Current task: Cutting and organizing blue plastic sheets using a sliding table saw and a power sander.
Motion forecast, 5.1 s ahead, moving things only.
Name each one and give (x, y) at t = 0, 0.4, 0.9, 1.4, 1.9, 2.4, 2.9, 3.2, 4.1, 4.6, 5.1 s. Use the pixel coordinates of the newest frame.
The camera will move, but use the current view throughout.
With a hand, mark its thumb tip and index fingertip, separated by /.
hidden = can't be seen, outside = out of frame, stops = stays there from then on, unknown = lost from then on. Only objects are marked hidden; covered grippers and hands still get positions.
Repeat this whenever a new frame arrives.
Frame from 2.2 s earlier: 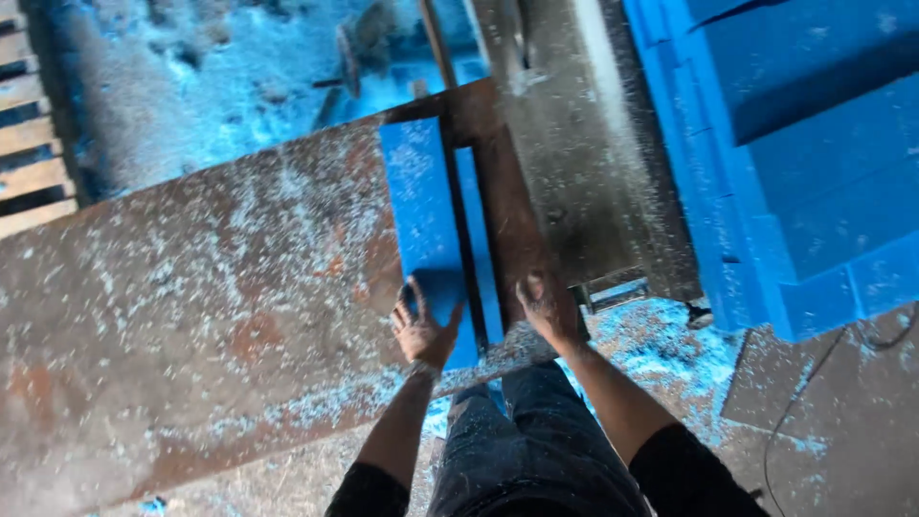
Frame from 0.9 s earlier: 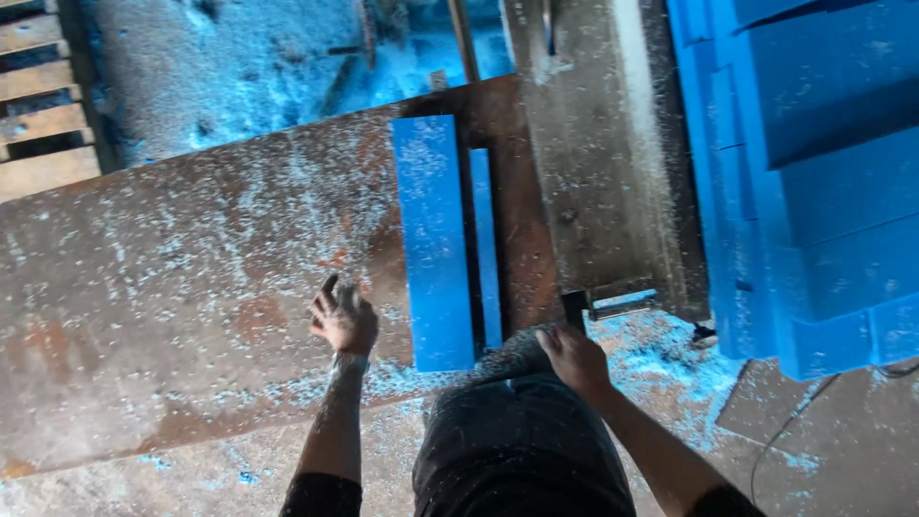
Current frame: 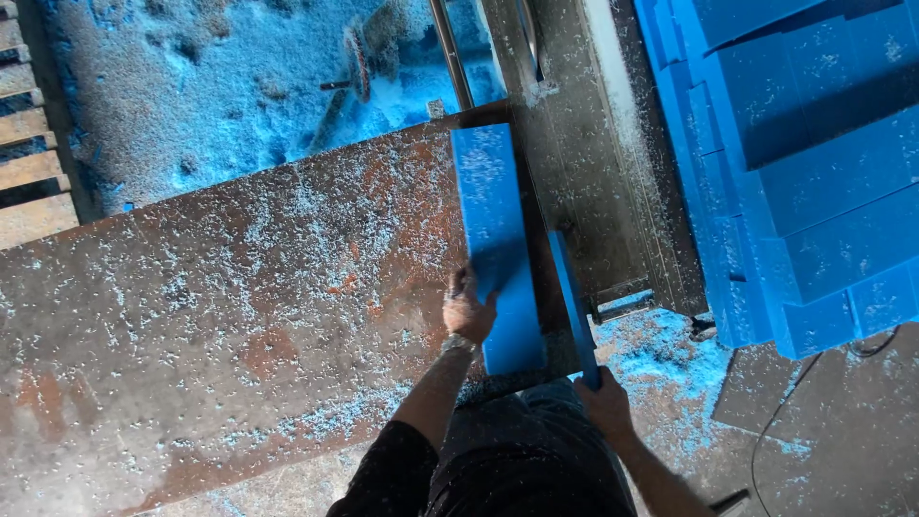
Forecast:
wide blue plastic board: (497, 247) (554, 218) (570, 208) (563, 197) (551, 184) (561, 181) (543, 184) (544, 183) (546, 191) (553, 194) (540, 203)
blue plastic push stick: (574, 309) (598, 333) (614, 352) (625, 374) (626, 387) (633, 397) (641, 396) (630, 391) (628, 399) (617, 403) (566, 342)
left hand: (494, 295)/(466, 258) (549, 264)/(524, 228) (566, 242)/(543, 213) (561, 229)/(530, 198) (556, 314)/(562, 252) (570, 313)/(572, 246) (569, 266)/(562, 194) (563, 272)/(564, 193) (561, 279)/(562, 201) (568, 282)/(570, 208) (544, 286)/(531, 227)
right hand: (577, 382)/(590, 377) (600, 395)/(610, 396) (626, 418)/(635, 416) (647, 446)/(645, 436) (660, 457)/(659, 448) (674, 456)/(664, 460) (677, 460)/(694, 472) (671, 452)/(682, 464) (674, 464)/(681, 466) (669, 482)/(674, 474) unknown

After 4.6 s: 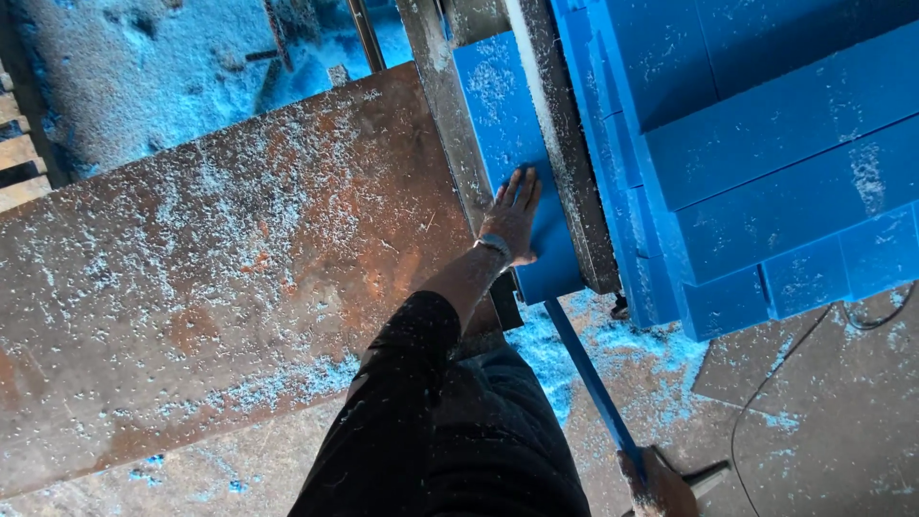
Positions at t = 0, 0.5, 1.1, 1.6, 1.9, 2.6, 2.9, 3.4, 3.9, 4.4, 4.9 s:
wide blue plastic board: (517, 168) (501, 180) (499, 163) (501, 148) (501, 148) (501, 148) (507, 176) (553, 200) (551, 192) (562, 170) (543, 145)
blue plastic push stick: (593, 381) (542, 322) (468, 236) (473, 250) (473, 250) (473, 250) (473, 250) (473, 250) (473, 250) (484, 242) (541, 328)
left hand: (533, 266)/(538, 183) (505, 270)/(493, 205) (499, 243)/(455, 194) (475, 243)/(457, 196) (463, 227)/(455, 204) (454, 223)/(451, 208) (500, 218)/(472, 187) (553, 249)/(524, 210) (546, 234)/(537, 209) (562, 235)/(541, 193) (571, 244)/(564, 186)

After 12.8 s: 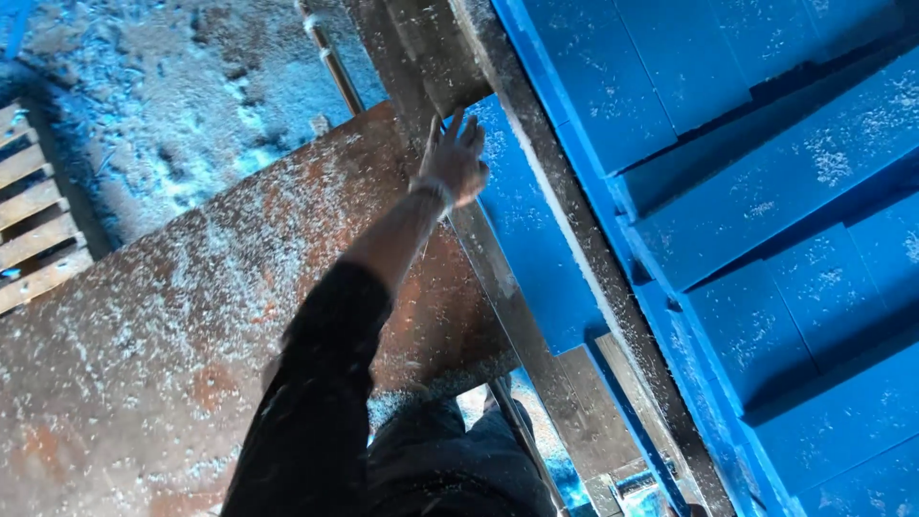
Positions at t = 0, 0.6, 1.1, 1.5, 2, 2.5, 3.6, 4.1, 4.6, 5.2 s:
wide blue plastic board: (528, 230) (533, 214) (536, 209) (536, 202) (528, 183) (510, 132) (479, 79) (479, 79) (479, 79) (519, 78)
blue plastic push stick: hidden hidden (640, 423) (626, 409) (623, 398) (608, 347) hidden (498, 372) (454, 302) (388, 198)
thin blue plastic offcut strip: hidden hidden hidden (498, 237) (498, 237) (498, 237) (500, 235) (411, 218) outside hidden
rusty metal sliding saw table: (223, 345) (238, 305) (247, 295) (253, 290) (244, 274) (235, 241) (232, 234) stops
left hand: (486, 171)/(481, 131) (498, 147)/(491, 101) (507, 166)/(490, 87) (501, 152)/(484, 70) (496, 144)/(480, 61) (480, 87)/(468, 9) (472, 199)/(486, 186) (371, 192)/(384, 186) (177, 169)/(153, 169) (387, 230)/(370, 223)

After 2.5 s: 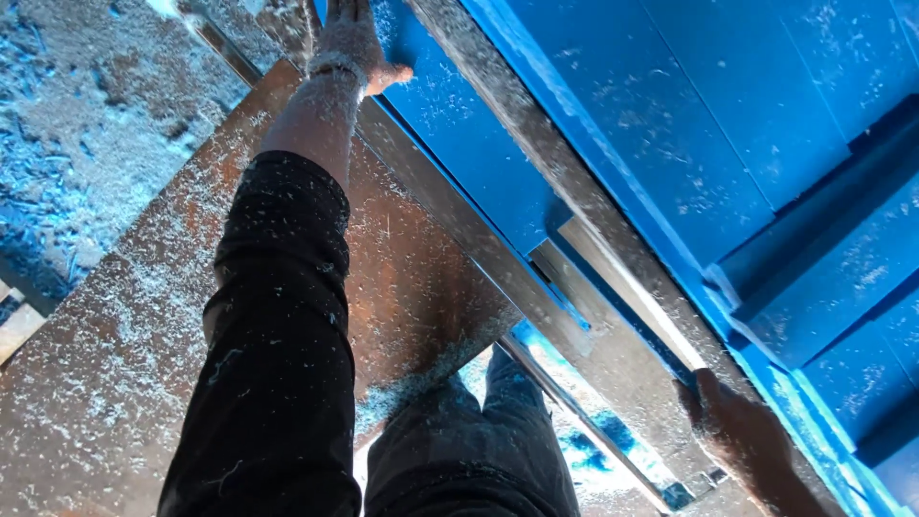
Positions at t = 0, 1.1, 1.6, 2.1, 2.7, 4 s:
wide blue plastic board: (457, 122) (402, 76) (402, 76) (402, 76) (450, 51) outside
blue plastic push stick: (626, 309) hidden (520, 354) (454, 304) (349, 224) (357, 223)
thin blue plastic offcut strip: (467, 208) (480, 225) (380, 239) outside hidden hidden
left hand: (406, 68)/outside (438, 195)/(448, 176) (328, 222)/(340, 211) (105, 274)/(80, 281) (360, 259)/(339, 256) (380, 271)/(347, 243)

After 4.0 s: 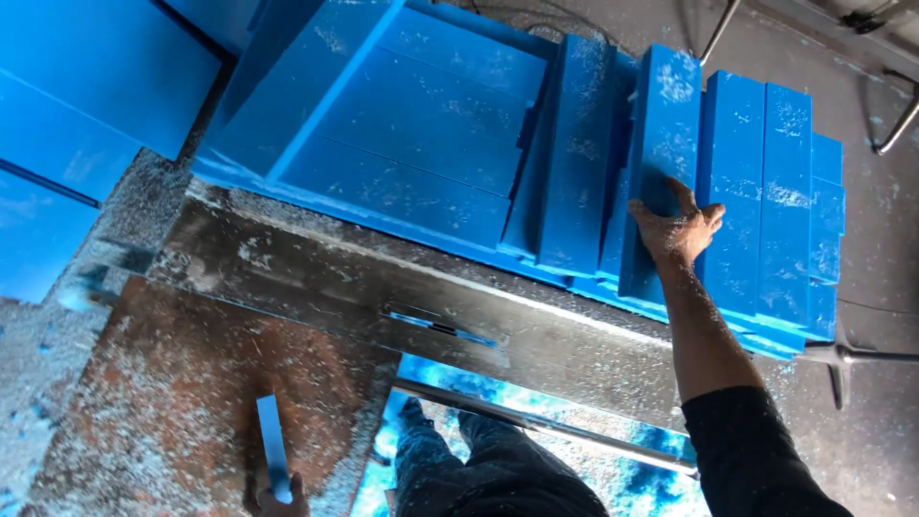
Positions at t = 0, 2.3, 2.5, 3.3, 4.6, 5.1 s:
wide blue plastic board: (663, 172) (571, 234) (571, 234) (571, 234) hidden hidden
blue plastic push stick: (274, 452) outside outside (619, 435) (677, 283) (677, 283)
long blue plastic strip: hidden hidden hidden hidden (597, 117) (552, 126)
left hand: (314, 484)/(272, 475) outside outside (644, 444)/(646, 443) unknown

